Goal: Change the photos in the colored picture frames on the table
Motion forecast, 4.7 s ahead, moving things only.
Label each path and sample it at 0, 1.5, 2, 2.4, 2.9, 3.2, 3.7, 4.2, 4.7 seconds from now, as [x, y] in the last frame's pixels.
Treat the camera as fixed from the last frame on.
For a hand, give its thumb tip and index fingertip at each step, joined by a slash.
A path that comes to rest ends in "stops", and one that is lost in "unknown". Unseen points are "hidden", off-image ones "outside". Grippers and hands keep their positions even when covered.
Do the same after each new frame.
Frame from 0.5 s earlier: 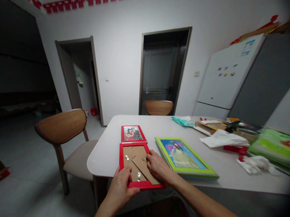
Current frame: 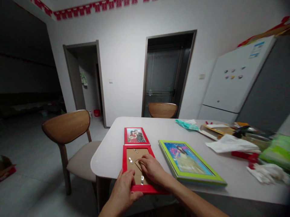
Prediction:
red picture frame with purple photo: [141, 168] [144, 171] [143, 166] [150, 162] [193, 151] [191, 157] stops
smaller red picture frame: [136, 136] [136, 136] [136, 136] [136, 136] [136, 136] [136, 136] [136, 136] [138, 141] [140, 160]
wedding photo of couple with red dress: [136, 136] [136, 136] [136, 136] [136, 136] [136, 136] [136, 136] [136, 136] [138, 140] [140, 158]
left hand: [141, 196]/[138, 177] [142, 208]/[143, 186] [140, 197]/[142, 181] unknown
right hand: [142, 163]/[140, 165] [143, 160]/[138, 158] unknown

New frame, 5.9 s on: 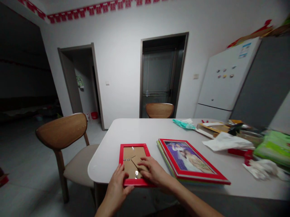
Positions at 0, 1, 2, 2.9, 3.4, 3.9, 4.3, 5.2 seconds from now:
brown backing board with stand: [135, 163] [136, 163] [135, 163] [136, 162] [135, 157] [115, 160] [124, 166] [110, 165]
left hand: [130, 185]/[130, 177] [129, 188]/[127, 182] [129, 190]/[128, 183] [129, 189]/[129, 180] [130, 175]/[126, 160] [106, 164]/[104, 159] [114, 165]/[112, 159] [97, 164]/[97, 157]
right hand: [142, 171]/[137, 165] [146, 158]/[145, 160] [125, 158]/[125, 160] [137, 163]/[138, 158] [140, 161]/[139, 157] [144, 161]/[143, 155] [141, 168]/[137, 163] [151, 159]/[151, 154]

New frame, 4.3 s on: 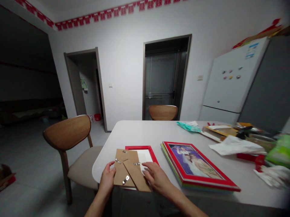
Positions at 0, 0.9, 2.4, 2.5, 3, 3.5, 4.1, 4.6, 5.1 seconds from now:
smaller red picture frame: [143, 165] [144, 165] [147, 169] [147, 169] [146, 169] stops
brown backing board with stand: [128, 169] [115, 167] [107, 168] stops
wedding photo of couple with red dress: [145, 159] [143, 164] [131, 168] [132, 168] [131, 163] [137, 156] [149, 166] [146, 163] [143, 163]
left hand: [118, 168]/[116, 161] [101, 166]/[101, 159] [120, 179]/[119, 167] [122, 183]/[123, 168] [120, 176]/[128, 165] [132, 169]/[135, 166] [138, 184]/[137, 171] [138, 189]/[141, 178] [138, 190]/[138, 174]
right hand: [145, 172]/[141, 166] [155, 163]/[155, 158] [161, 169]/[158, 160] [161, 169]/[158, 161] [158, 170]/[155, 159] [148, 156]/[145, 154] [155, 154]/[151, 150] [154, 154]/[151, 149] [151, 158]/[151, 152]

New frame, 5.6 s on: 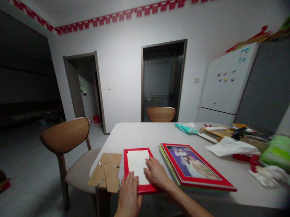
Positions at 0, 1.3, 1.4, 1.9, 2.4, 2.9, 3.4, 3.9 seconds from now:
brown backing board with stand: [106, 171] [107, 170] [106, 170] [132, 168] [139, 166] stops
left hand: [137, 195]/[139, 177] [94, 188]/[96, 175] [94, 186]/[96, 176] [130, 184]/[130, 171] [136, 183]/[136, 174] [137, 187]/[138, 183] [136, 190]/[135, 175] [137, 190]/[135, 175]
right hand: [146, 168]/[146, 160] [106, 193]/[110, 179] [106, 189]/[109, 177] [148, 179]/[143, 171] [150, 178]/[146, 170] [148, 177]/[145, 174] [140, 186]/[139, 186] [143, 194]/[141, 188]

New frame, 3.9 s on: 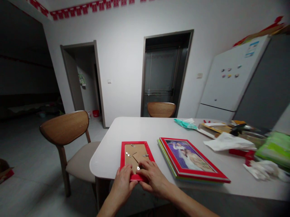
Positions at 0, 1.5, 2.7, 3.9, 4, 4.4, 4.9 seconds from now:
red picture frame with purple photo: [190, 157] [190, 157] [190, 157] [190, 157] [190, 157] [192, 174] [139, 150]
smaller red picture frame: [137, 160] [137, 162] [137, 168] [198, 150] [198, 151] [188, 153] [139, 135]
green picture frame: [167, 157] [167, 157] [167, 157] [167, 157] [167, 157] [186, 176] [138, 153]
brown backing board with stand: [136, 159] [137, 161] [138, 167] hidden hidden hidden hidden
wedding photo of couple with red dress: hidden hidden hidden [200, 149] [200, 150] [189, 152] [140, 134]
left hand: [135, 181]/[134, 167] [134, 185]/[134, 170] [137, 195]/[137, 177] [184, 163]/[176, 149] [182, 163]/[176, 151] [173, 180]/[167, 158] [124, 153]/[125, 143]
right hand: [141, 184]/[139, 179] [133, 158]/[131, 160] [135, 146]/[136, 148] [202, 137]/[199, 135] [204, 140]/[201, 138] [201, 160]/[194, 158] [149, 138]/[148, 137]

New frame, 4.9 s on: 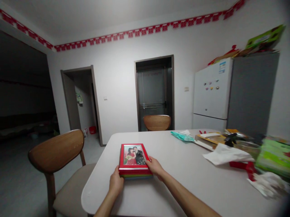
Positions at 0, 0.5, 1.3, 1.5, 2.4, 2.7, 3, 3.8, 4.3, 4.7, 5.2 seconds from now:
red picture frame with purple photo: [135, 173] [128, 155] stops
smaller red picture frame: [135, 156] [131, 156] [131, 156] [131, 156] [134, 160] [143, 179] [155, 203] [140, 197] stops
green picture frame: [135, 176] [131, 165] stops
brown backing board with stand: hidden hidden hidden hidden hidden hidden [154, 200] [139, 194] [139, 195] stops
wedding photo of couple with red dress: [135, 155] [130, 155] [130, 155] [130, 155] [134, 159] [144, 176] hidden hidden hidden hidden hidden
left hand: [121, 178]/[121, 164] [119, 157]/[113, 149] [121, 143]/[130, 160] [122, 142]/[132, 160] [131, 167]/[133, 167] [140, 183]/[139, 172] outside/[163, 216] outside [123, 202]/[122, 186] stops
right hand: [146, 157]/[145, 156] [145, 148]/[148, 137] [148, 142]/[148, 160] [144, 140]/[143, 160] [133, 177]/[131, 172] [146, 180]/[143, 160] [171, 180]/[166, 169] [156, 192]/[150, 184] [150, 185]/[147, 185] [128, 189]/[127, 190] [134, 177]/[134, 178]

